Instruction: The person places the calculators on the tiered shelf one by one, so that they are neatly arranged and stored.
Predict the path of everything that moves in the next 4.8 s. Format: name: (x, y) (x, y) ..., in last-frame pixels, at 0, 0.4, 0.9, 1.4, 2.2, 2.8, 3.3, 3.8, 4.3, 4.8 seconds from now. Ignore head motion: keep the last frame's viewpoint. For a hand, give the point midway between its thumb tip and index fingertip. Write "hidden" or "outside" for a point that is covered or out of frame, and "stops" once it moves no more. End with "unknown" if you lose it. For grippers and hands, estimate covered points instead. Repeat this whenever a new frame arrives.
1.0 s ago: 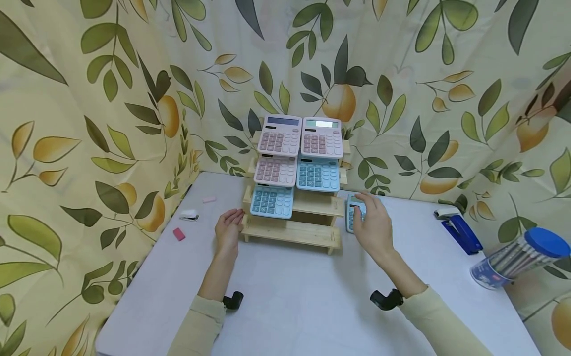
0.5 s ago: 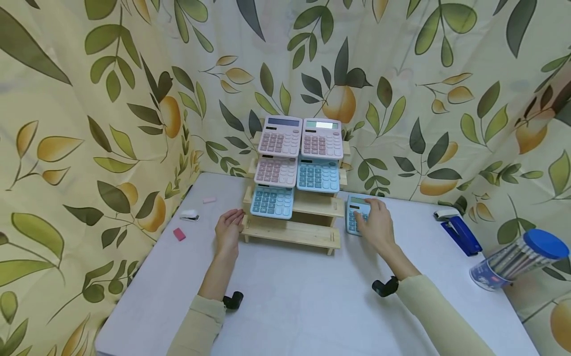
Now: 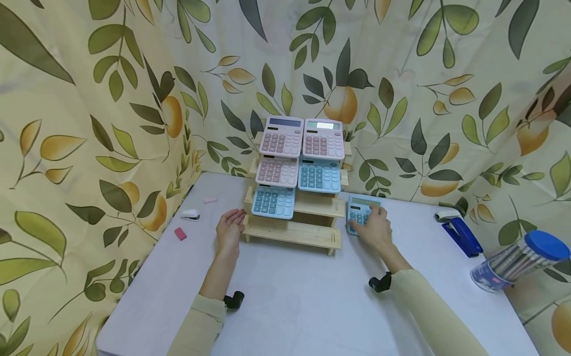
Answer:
light blue calculator: (362, 217) (363, 216) (366, 215) (371, 215) (373, 211) (373, 210) (368, 213) (356, 216) (343, 216) (332, 215)
right hand: (371, 213) (368, 216) (370, 216) (374, 215) (376, 212) (378, 212) (373, 216) (362, 220) (350, 219) (338, 218)

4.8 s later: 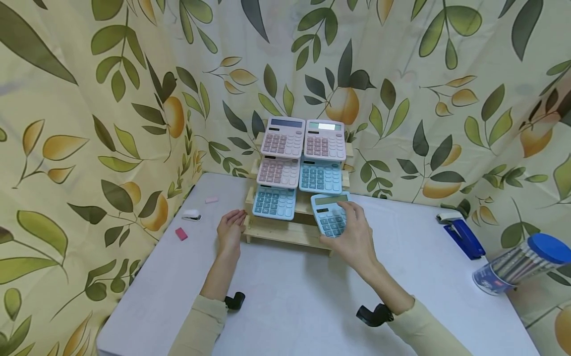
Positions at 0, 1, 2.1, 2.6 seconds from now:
light blue calculator: (333, 217) (318, 212) (317, 212) (315, 208)
right hand: (339, 219) (323, 213) (320, 217) (319, 212)

